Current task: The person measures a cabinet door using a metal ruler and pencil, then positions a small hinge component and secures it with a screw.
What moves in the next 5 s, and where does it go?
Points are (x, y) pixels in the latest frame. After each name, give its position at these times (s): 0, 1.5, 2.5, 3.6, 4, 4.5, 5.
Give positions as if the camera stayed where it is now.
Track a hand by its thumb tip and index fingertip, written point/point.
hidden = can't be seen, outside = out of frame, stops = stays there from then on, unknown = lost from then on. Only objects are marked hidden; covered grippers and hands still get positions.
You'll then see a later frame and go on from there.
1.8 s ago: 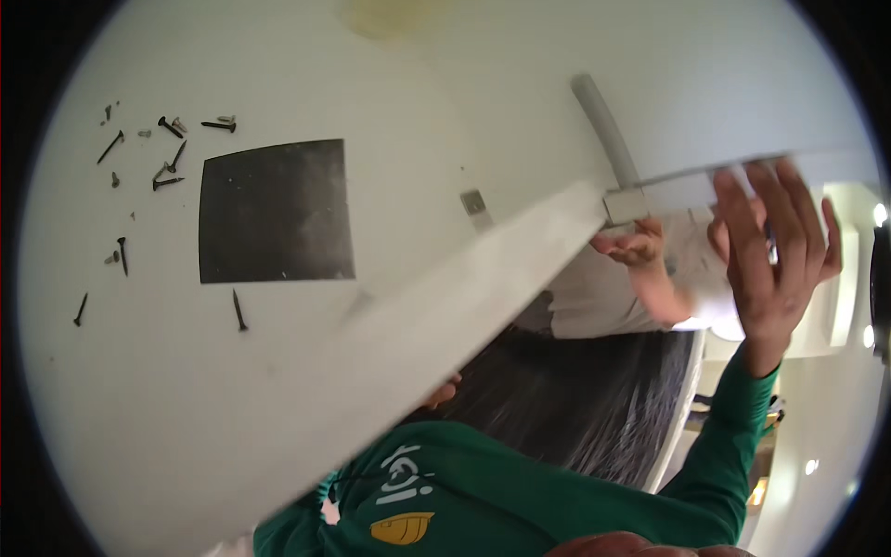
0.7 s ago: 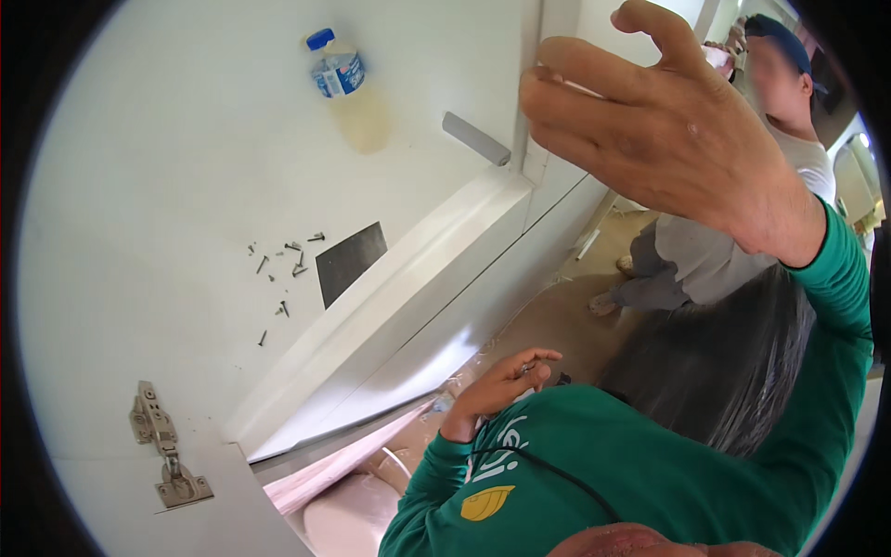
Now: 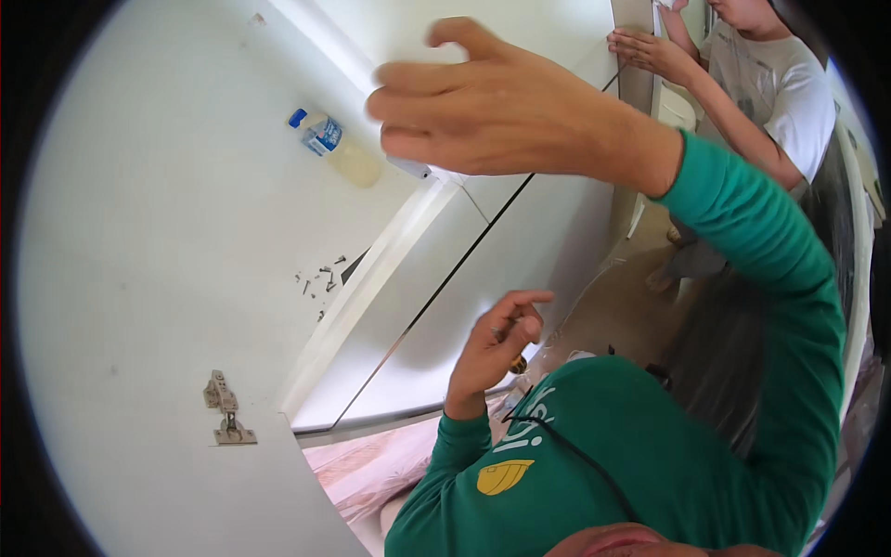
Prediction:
white cabinet door: (522, 28) outside (498, 35) (509, 53) (510, 44) outside outside
black and orange screwdriver: (514, 355) (462, 402) (499, 388) (349, 94) (346, 115) (597, 385) (587, 391)
left hand: (536, 322)/(547, 300) (455, 367)/(469, 340) (497, 357)/(521, 325) (430, 93)/(299, 85) (418, 104)/(297, 102) (636, 380)/(651, 352) (592, 357)/(617, 345)
right hand: (427, 136)/(433, 127) (491, 145)/(520, 128) (473, 134)/(494, 125) (470, 150)/(502, 166) (482, 158)/(516, 173) (582, 280)/(592, 287) (577, 306)/(580, 317)

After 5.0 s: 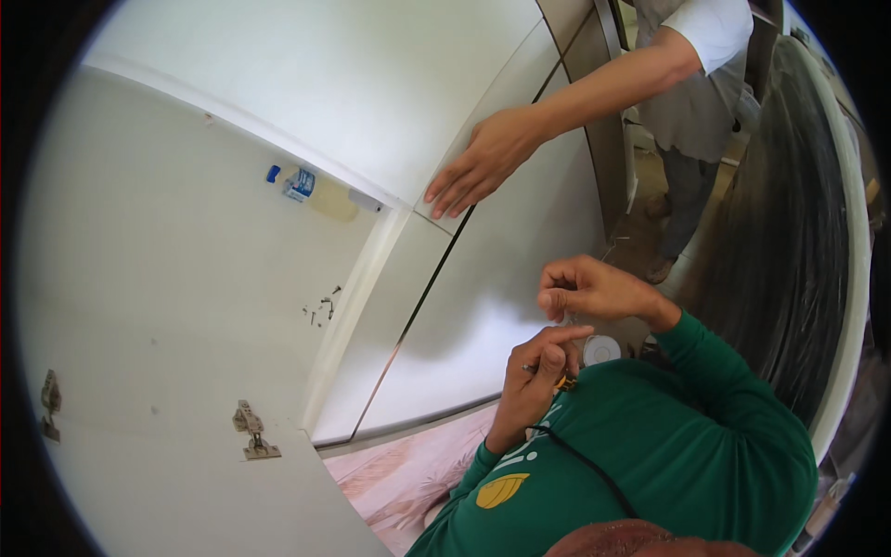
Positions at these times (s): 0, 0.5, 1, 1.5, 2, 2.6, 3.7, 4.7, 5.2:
black and orange screwdriver: (557, 379) (518, 368) (722, 298) (777, 280) (574, 145) (471, 137) (543, 178) (581, 384) (578, 394)
left hand: (552, 347)/(586, 331) (410, 378)/(455, 344) (419, 234)/(324, 241) (379, 289)/(326, 289) (377, 396)/(361, 393) (375, 426)/(357, 409) (372, 392)/(363, 382) (453, 448)/(444, 448) (454, 460)/(440, 452)
right hand: (542, 300)/(553, 308) (542, 390)/(548, 362) (726, 321)/(735, 294) (752, 296)/(777, 277) (544, 147)/(557, 151) (465, 145)/(464, 144) (504, 192)/(524, 192) (592, 401)/(596, 380) (591, 410)/(592, 391)

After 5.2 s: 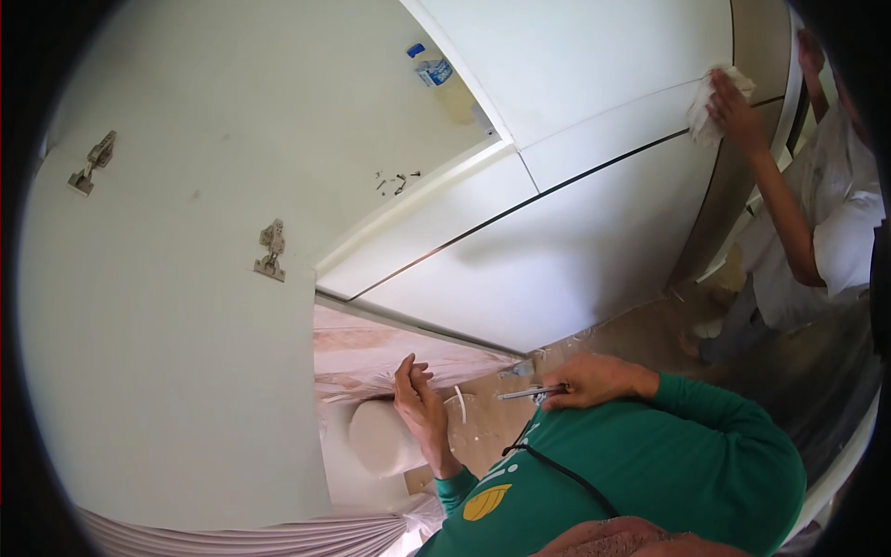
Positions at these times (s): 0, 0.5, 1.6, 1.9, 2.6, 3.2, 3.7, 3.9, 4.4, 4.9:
black and orange screwdriver: (548, 390) (553, 384) (556, 380) (559, 381) (559, 381) (560, 377) (558, 376) (541, 372) (353, 148) (416, 162)
left hand: (418, 371)/(413, 357) (428, 362)/(415, 346) (558, 214)/(527, 173) (528, 302)/(505, 276) (502, 367)/(485, 355) (477, 379)/(463, 370) (292, 523)/(282, 501) outside outside/(269, 545) outside/(271, 537)
right hand: (548, 411)/(561, 396) (548, 406)/(560, 395) (555, 406)/(569, 395) (556, 407)/(569, 397) (553, 408)/(565, 397) (557, 403)/(565, 392) (545, 404)/(556, 393) (528, 401)/(542, 395) (362, 149)/(376, 143) (428, 155)/(428, 152)

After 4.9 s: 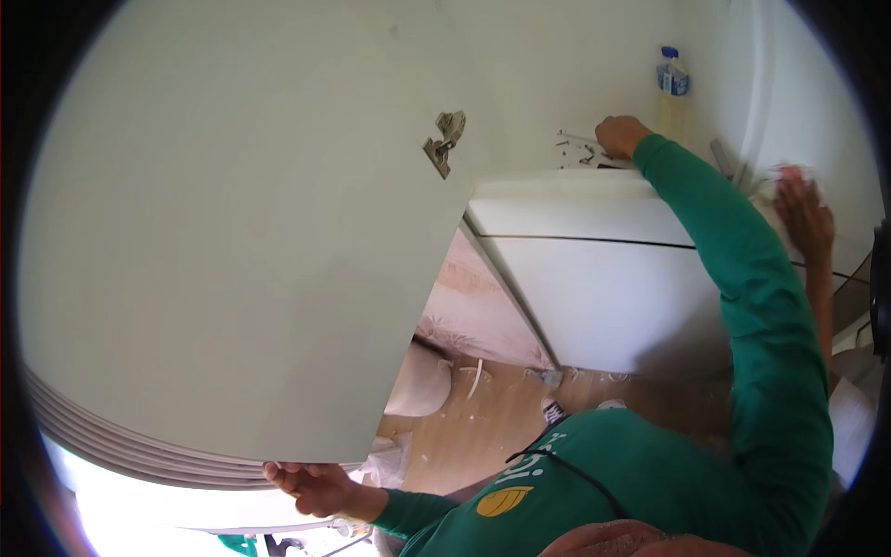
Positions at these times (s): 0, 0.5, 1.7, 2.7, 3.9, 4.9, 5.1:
white cabinet door: (821, 118) (821, 118) (821, 118) (821, 118) (821, 118) (837, 154) (850, 181)
black and orange screwdriver: (594, 142) (597, 141) (631, 151) stops
left hand: (302, 503)/(263, 460) (307, 457)/(262, 443) (600, 377)/(591, 319) (632, 143)/(625, 122) (635, 114)/(636, 100) (775, 280)/(773, 215) (779, 300)/(783, 231)
right hand: (613, 144)/(612, 141) (614, 145)/(615, 144) (655, 325)/(662, 299) (677, 391)/(685, 383) (700, 426)/(709, 418) (796, 170)/(840, 142) unknown

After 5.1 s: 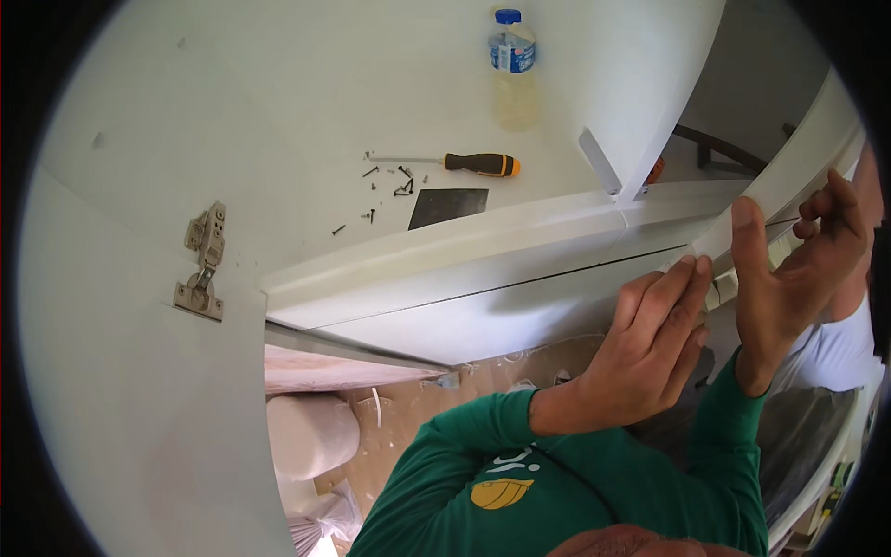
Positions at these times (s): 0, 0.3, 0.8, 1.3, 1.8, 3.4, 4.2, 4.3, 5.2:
white cabinet door: (796, 174) (832, 209) (852, 267) (842, 294) (838, 295) hidden (834, 234) stops
left hand: (697, 336)/(705, 263) (702, 364)/(719, 314) (710, 457)/(748, 395) (697, 464)/(750, 430) (394, 241)/(384, 207) (371, 231)/(376, 223) (344, 220)/(344, 208) (352, 213)/(352, 204) (415, 181)/(402, 177)
right hand: (740, 199)/(827, 172) (777, 260)/(861, 235) unknown

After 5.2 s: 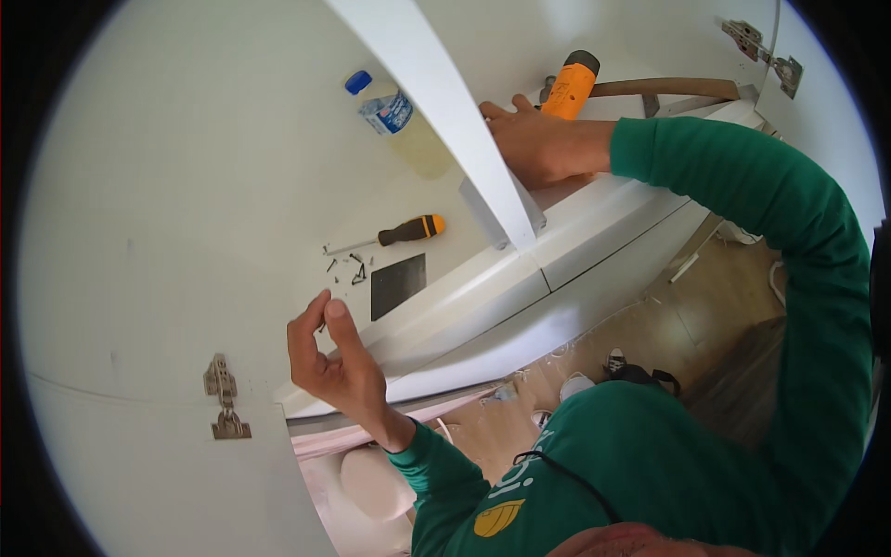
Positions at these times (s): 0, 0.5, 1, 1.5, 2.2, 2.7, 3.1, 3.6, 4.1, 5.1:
yellow pencil: hidden hidden (803, 268) (723, 152) (616, 68) (622, 81) (684, 64) (750, 54) (721, 23) (839, 254)
metal try square ruler: (671, 106) (671, 106) (671, 106) (671, 106) (671, 106) (671, 106) (671, 106) (671, 106) (678, 84) (686, 52)
left hand: (332, 302)/(326, 296) (339, 344)/(327, 333) (319, 355)/(320, 334) (355, 277)/(358, 269) (397, 245)/(379, 214) (391, 253)/(375, 227) (326, 237)/(330, 211) (340, 323)/(318, 314) (669, 107)/(666, 93) (688, 61)/(678, 55)
right hand: (496, 166)/(493, 158) (757, 55)/(726, 35) (762, 312)/(755, 304) (742, 108)/(713, 123) (653, 84)/(621, 82) (662, 87)/(626, 84) (801, 163)/(764, 124) (754, 113)/(741, 92) (730, 75)/(719, 60) (817, 277)/(812, 268)

